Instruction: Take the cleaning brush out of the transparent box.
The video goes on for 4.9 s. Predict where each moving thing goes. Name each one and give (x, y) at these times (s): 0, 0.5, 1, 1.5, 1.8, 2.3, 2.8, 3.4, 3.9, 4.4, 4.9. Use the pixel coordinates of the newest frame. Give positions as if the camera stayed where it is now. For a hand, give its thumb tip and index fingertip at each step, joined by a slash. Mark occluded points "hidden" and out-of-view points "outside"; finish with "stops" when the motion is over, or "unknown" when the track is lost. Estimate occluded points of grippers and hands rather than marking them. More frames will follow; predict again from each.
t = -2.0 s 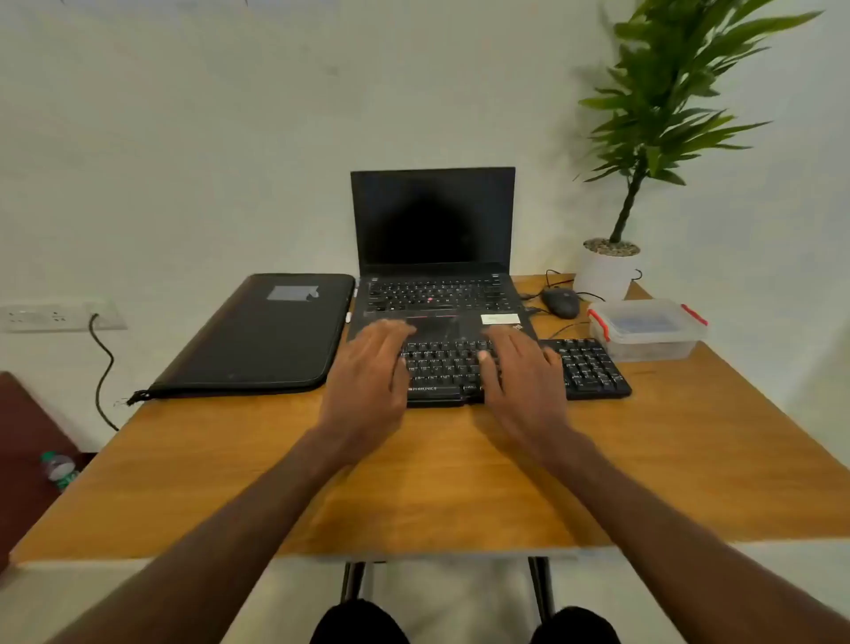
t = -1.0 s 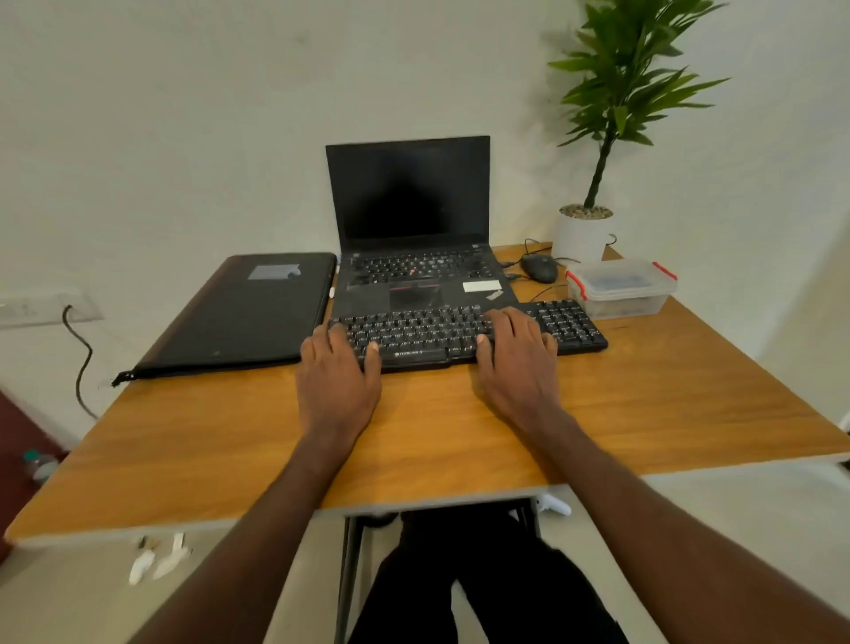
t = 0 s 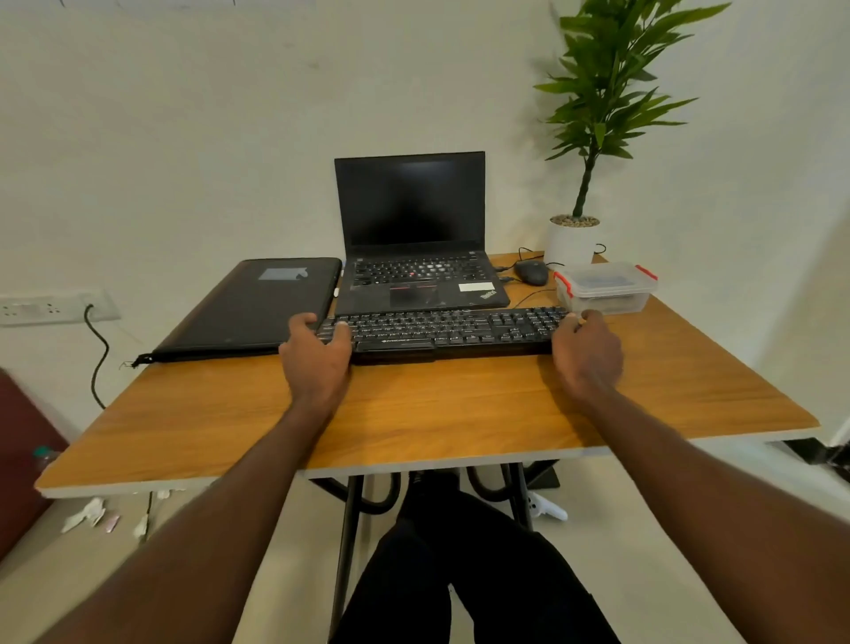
black external keyboard: (445, 332) (427, 389) (426, 402) stops
transparent box with red clips: (604, 292) (604, 292) (604, 292) (604, 292) (604, 292) (608, 296) (646, 337) (659, 339) (660, 334) (692, 338) (692, 338)
transparent box lid: (604, 277) (604, 277) (604, 277) (604, 277) (604, 277) (606, 280) (639, 317) (649, 318) (642, 313) (682, 316) (678, 384)
left hand: (345, 320)/(317, 318) (286, 379)/(262, 378) (278, 385)/(254, 383) (408, 307)/(411, 303) (555, 281)/(556, 278) (568, 282)/(572, 276) (595, 311)/(587, 317) (657, 334)/(608, 308) (644, 354)/(593, 264) (671, 348)/(651, 258) (627, 394)/(651, 367)
right hand: (575, 317)/(582, 319) (584, 358)/(588, 360) (583, 366)/(588, 361) (633, 328)/(631, 348) (658, 294)/(673, 284) (655, 278)/(646, 273) (704, 309)/(695, 313) (712, 309)/(699, 318) (725, 304)/(701, 318) (744, 331)/(745, 303) (761, 399)/(727, 382)

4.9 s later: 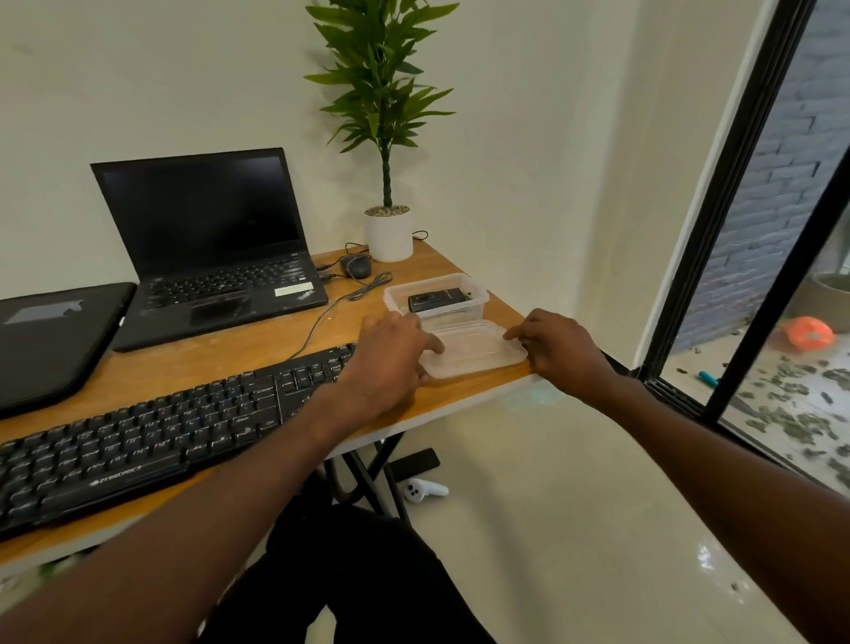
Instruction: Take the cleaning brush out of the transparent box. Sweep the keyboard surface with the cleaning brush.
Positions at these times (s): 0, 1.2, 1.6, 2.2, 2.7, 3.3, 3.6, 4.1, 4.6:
black cleaning brush: (437, 300) (421, 268) (353, 254) (215, 315) (162, 324) (124, 344) (125, 344) (140, 343) (107, 344)
left hand: (424, 368)/(441, 338) (405, 312)/(399, 286) (328, 312)/(321, 287) outside outside outside/(6, 413) outside/(6, 412) (0, 429)/outside (1, 430)/outside
right hand: (532, 346)/(508, 337) (418, 270)/(426, 256) (362, 262)/(365, 260) (224, 328)/(204, 312) (173, 328)/(157, 316) (123, 334)/(119, 332) (124, 341)/(117, 331) (116, 335)/(166, 309) (100, 329)/(112, 345)

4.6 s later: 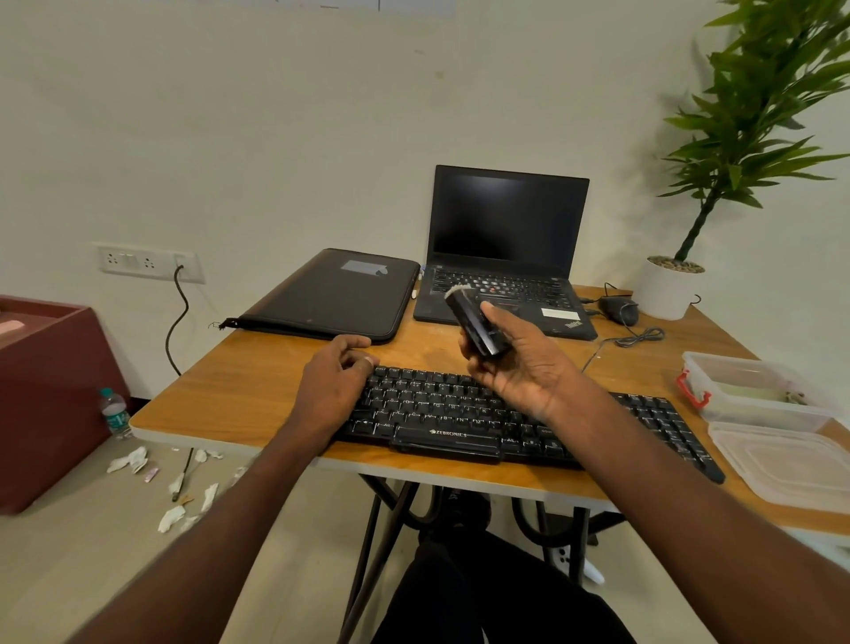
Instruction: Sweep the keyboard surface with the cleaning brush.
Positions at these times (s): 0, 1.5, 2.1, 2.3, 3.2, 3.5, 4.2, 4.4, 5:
black cleaning brush: (475, 323) (371, 333) (375, 323) (373, 330) (367, 335) (381, 327) (379, 339) (391, 335) (410, 336)
left hand: (371, 356)/(369, 340) (366, 439)/(347, 339) (367, 437)/(352, 345) (368, 439)/(350, 340) (369, 437)/(350, 344) (370, 438)/(347, 346) (370, 441)/(347, 348) (371, 440)/(352, 349) (382, 440)/(370, 360)
right hand: (481, 310)/(466, 323) (372, 343)/(360, 295) (377, 336)/(355, 292) (377, 342)/(347, 305) (369, 339)/(344, 306) (377, 332)/(365, 296) (385, 342)/(358, 309) (388, 343)/(365, 306) (392, 335)/(390, 310)

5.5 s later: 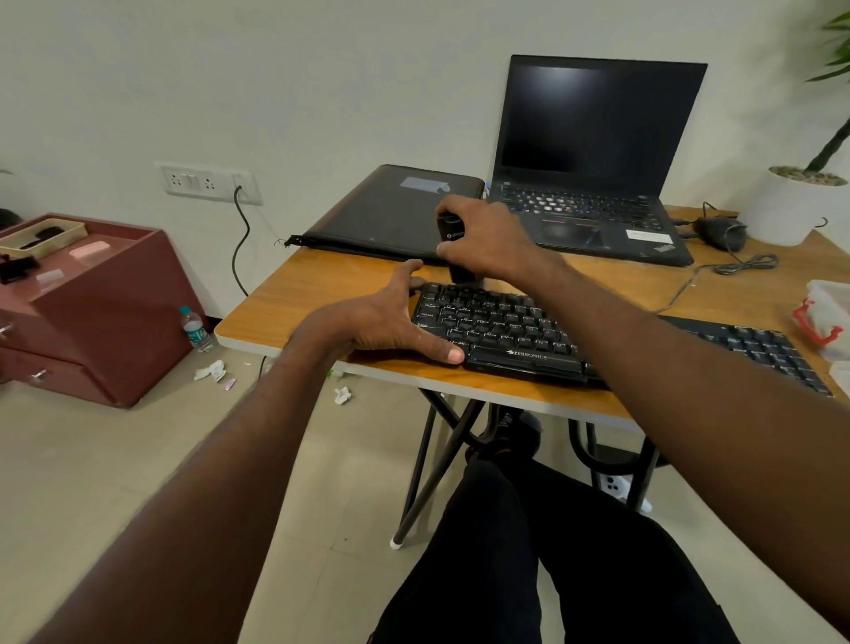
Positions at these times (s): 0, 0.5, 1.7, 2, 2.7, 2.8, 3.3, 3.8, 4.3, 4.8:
black cleaning brush: (457, 247) (440, 254) (519, 252) (531, 260) (552, 266) (532, 249) (530, 258) (553, 258) (555, 260) (600, 270)
left hand: (454, 357)/(425, 262) (456, 355)/(425, 261) (457, 357)/(434, 273) (460, 356)/(435, 274) (473, 281)/(465, 270) (473, 282)/(466, 271) (470, 285)/(466, 275) stops
right hand: (436, 246)/(436, 212) (427, 246)/(425, 217) (490, 241)/(492, 213) (508, 264)/(503, 241) (523, 250)/(524, 223) (513, 238)/(518, 215) (519, 244)/(522, 222) (529, 246)/(531, 216) (538, 258)/(540, 235) (579, 262)/(583, 241)

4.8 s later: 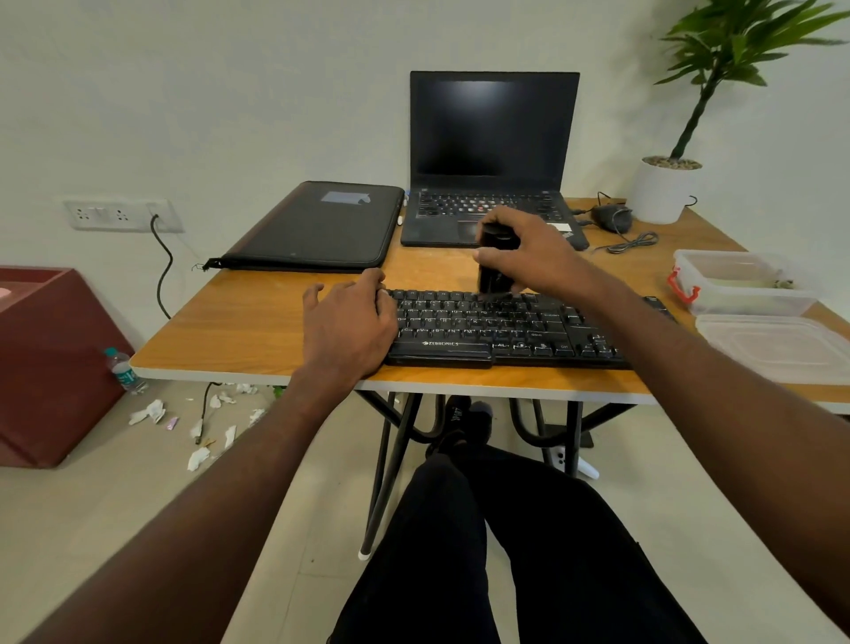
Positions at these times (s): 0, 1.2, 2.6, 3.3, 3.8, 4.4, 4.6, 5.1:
black cleaning brush: (497, 259) (550, 263) (619, 263) (637, 265) (644, 256) (644, 269) (645, 265) (663, 260)
left hand: (381, 288)/(380, 279) (465, 294)/(449, 295) (583, 348)/(518, 275) (582, 350)/(525, 280) (586, 349)/(525, 292) stops
right hand: (477, 253)/(479, 235) (526, 257)/(529, 238) (599, 253)/(610, 225) (630, 261)/(628, 242) (633, 255)/(632, 232) (632, 268)/(624, 248) (635, 259)/(629, 242) (652, 254)/(649, 236)

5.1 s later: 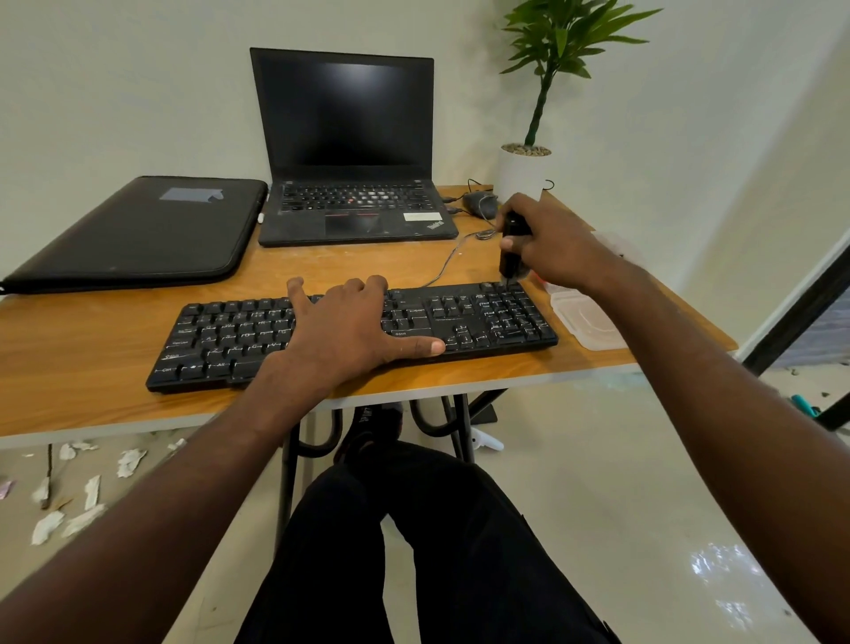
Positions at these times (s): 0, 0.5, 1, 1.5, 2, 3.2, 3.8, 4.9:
black cleaning brush: (513, 246) (506, 254) (514, 250) (489, 256) (496, 253) (475, 258) (491, 237) (207, 275)
left hand: (445, 342)/(385, 289) (446, 342)/(385, 290) (445, 341)/(383, 292) (447, 342)/(384, 291) (446, 344)/(385, 291) (446, 343)/(384, 292) (395, 325)/(361, 250) (223, 388)/(146, 250)
right hand: (503, 241)/(498, 223) (498, 251)/(490, 232) (503, 245)/(500, 223) (482, 251)/(475, 231) (491, 246)/(490, 229) (474, 249)/(470, 224) (484, 201)/(490, 190) (210, 289)/(154, 229)

